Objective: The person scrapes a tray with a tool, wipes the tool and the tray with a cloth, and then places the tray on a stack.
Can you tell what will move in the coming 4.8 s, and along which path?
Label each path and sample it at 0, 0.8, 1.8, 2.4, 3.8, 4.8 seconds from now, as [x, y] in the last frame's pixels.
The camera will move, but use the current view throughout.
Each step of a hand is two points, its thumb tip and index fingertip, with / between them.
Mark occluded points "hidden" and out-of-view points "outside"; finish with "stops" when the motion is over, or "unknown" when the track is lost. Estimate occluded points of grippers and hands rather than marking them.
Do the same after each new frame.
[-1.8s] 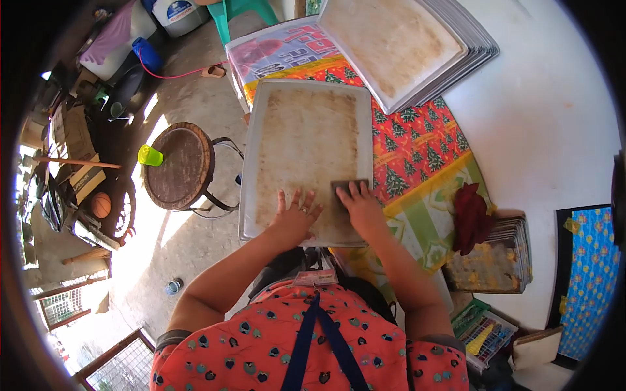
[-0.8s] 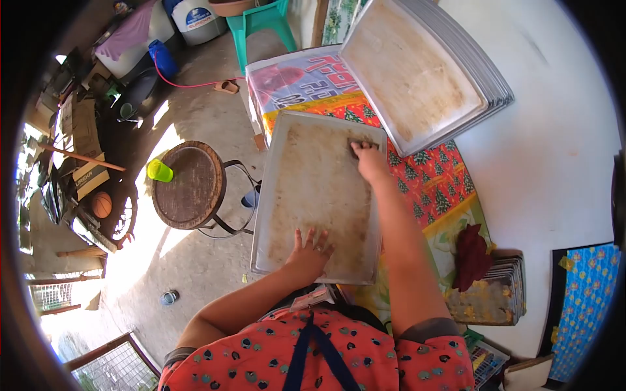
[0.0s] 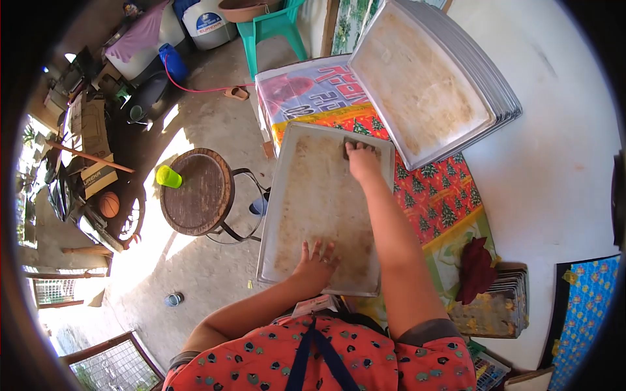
dark square scraper: [358, 150] [329, 204] [357, 277] [293, 267] [310, 151] [364, 254]
left hand: [327, 284]/[339, 256] [326, 283]/[339, 257] [265, 251]/[257, 234] [268, 253]/[262, 237] [319, 292]/[319, 265] [311, 284]/[319, 267]
right hand: [355, 156]/[351, 144] [327, 213]/[320, 198] [370, 291]/[349, 288] [304, 276]/[287, 274] [300, 157]/[303, 147] [362, 265]/[355, 248]

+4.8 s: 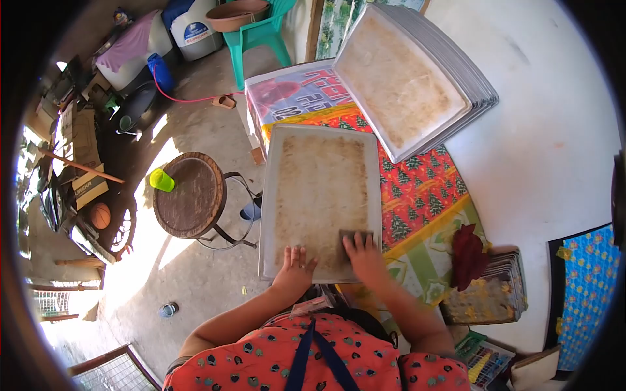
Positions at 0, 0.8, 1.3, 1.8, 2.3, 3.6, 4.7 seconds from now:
stained metal baking tray: [322, 200] [324, 211] [324, 214] [317, 221] [312, 213] [318, 215] [318, 215]
dark square scraper: [356, 243] [350, 211] [347, 213] [317, 241] [284, 243] [284, 241] [310, 216]
dark red cloth: [468, 256] [468, 256] [468, 256] [468, 256] [468, 256] [400, 256] [303, 268]
left hand: [306, 276]/[313, 258] [311, 272]/[316, 251] [298, 271]/[298, 255] [298, 259]/[308, 255] [263, 256]/[269, 254] [274, 278]/[276, 254] [279, 292]/[256, 251]
right hand: [355, 254]/[347, 238] [359, 231]/[360, 227] [355, 236]/[360, 236] [318, 277]/[312, 258] [328, 276]/[332, 272] [417, 280]/[424, 259] [310, 251]/[303, 234]

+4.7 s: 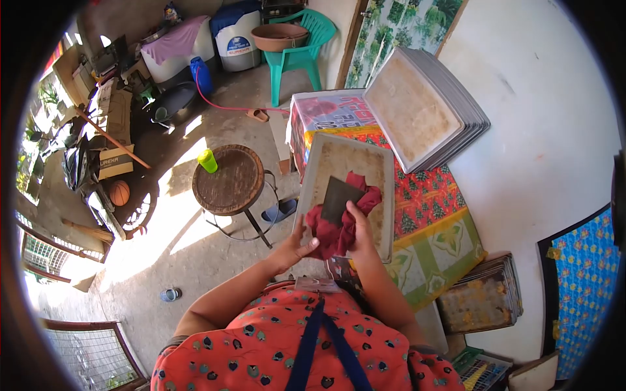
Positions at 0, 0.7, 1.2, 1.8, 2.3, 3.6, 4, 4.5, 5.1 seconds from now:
dark square scraper: [339, 200] [340, 185] [312, 222] [287, 214] [318, 227] [446, 258] stops
dark red cloth: [337, 225] [358, 197] [326, 189] [382, 216] [370, 216] [363, 218] [383, 207] [305, 222] [348, 223]
left hand: [317, 241]/[298, 215] [291, 198]/[317, 207] [292, 207]/[330, 200] [292, 209]/[285, 205] [326, 212]/[329, 216] [283, 224]/[292, 234] [279, 220]/[300, 232] [265, 223]/[292, 231] [289, 221]/[305, 241]
right hand: [348, 204]/[342, 196] [343, 198]/[360, 187] [324, 202]/[337, 180] [397, 198]/[397, 191] [356, 229]/[350, 229] [363, 214]/[370, 201] [372, 203]/[384, 192] [310, 211]/[305, 203] [344, 232]/[356, 219]

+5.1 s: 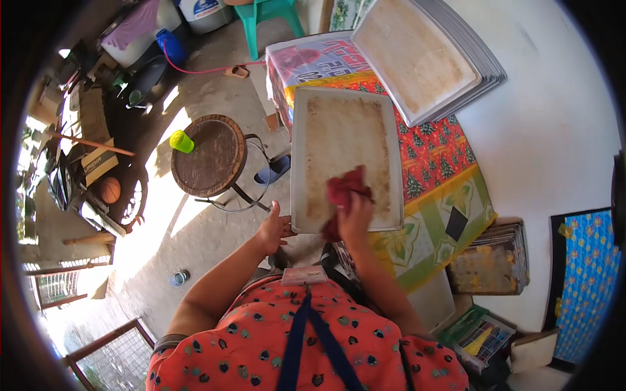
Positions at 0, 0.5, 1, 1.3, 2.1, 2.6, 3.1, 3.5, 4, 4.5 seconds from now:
dark red cloth: [344, 195] [336, 200] [352, 194] [387, 190] [376, 127] [234, 119] [339, 189] [339, 124] [320, 144] [278, 115]
left hand: [276, 201]/[299, 218] [249, 196]/[253, 196] [361, 226]/[367, 191] [394, 216]/[407, 196] [395, 133]/[396, 116] [238, 113]/[227, 107] [355, 205]/[361, 188] [356, 134]/[355, 122] [337, 157]/[338, 142] [294, 117]/[290, 105]
right hand: [341, 206]/[354, 191] [346, 189]/[347, 181] [395, 207]/[409, 195] [387, 211]/[404, 196] [391, 207]/[406, 196] [392, 207]/[404, 194] stops

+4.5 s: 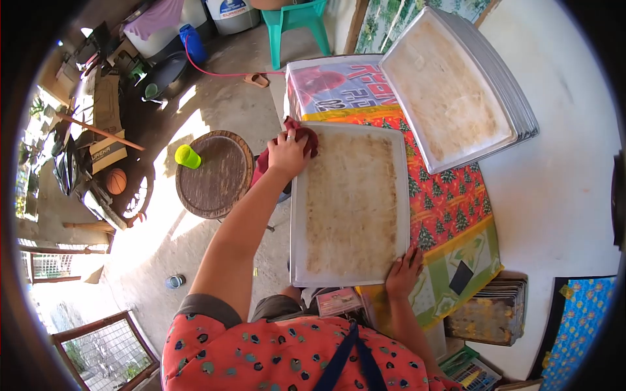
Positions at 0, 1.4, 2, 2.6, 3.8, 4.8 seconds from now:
dark red cloth: [291, 149] [190, 279] [161, 269] [254, 294] [328, 292] [396, 233]
left hand: [308, 154]/[306, 138] [159, 284]/[160, 275] [148, 267]/[141, 259] [217, 294]/[212, 271] [311, 304]/[317, 277] [365, 265]/[366, 230]
right hand: [400, 261]/[413, 247] [382, 316]/[391, 301] [313, 318]/[321, 286] [265, 302]/[252, 281] [316, 324]/[314, 293] [380, 237]/[393, 214]

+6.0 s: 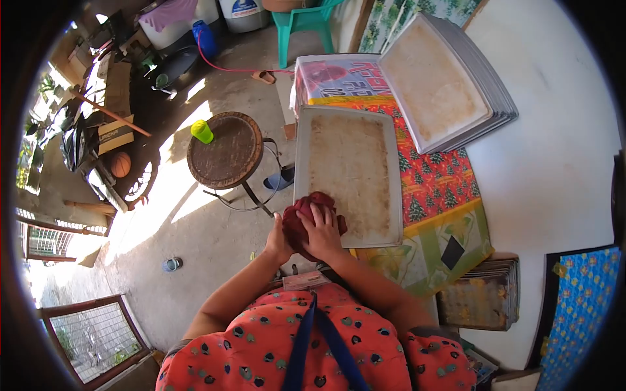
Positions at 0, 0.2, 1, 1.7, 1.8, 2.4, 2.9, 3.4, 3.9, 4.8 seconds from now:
stained metal baking tray: [348, 175] [354, 177] [362, 186] [361, 186] [361, 186] [362, 190] [363, 193] [365, 204] stops
dark red cloth: [312, 223] [356, 221] [376, 205] [362, 191] [386, 177] [396, 226] [326, 225] [378, 232] [392, 160] [382, 145]
left hand: [279, 212]/[304, 224] [304, 225]/[313, 236] [331, 247]/[320, 250] [328, 249]/[315, 251] [327, 248]/[314, 251] [329, 253]/[318, 255] [333, 255]/[333, 251] [330, 273]/[325, 273] [330, 263]/[327, 260] [329, 263]/[325, 257]
right hand: [300, 238]/[300, 212] [343, 227]/[351, 206] [366, 206]/[377, 190] [352, 194]/[361, 177] [377, 174]/[388, 162] [387, 228]/[399, 210] [319, 231]/[322, 209] [364, 240]/[377, 218] [377, 154]/[396, 143] [377, 137]/[390, 128]

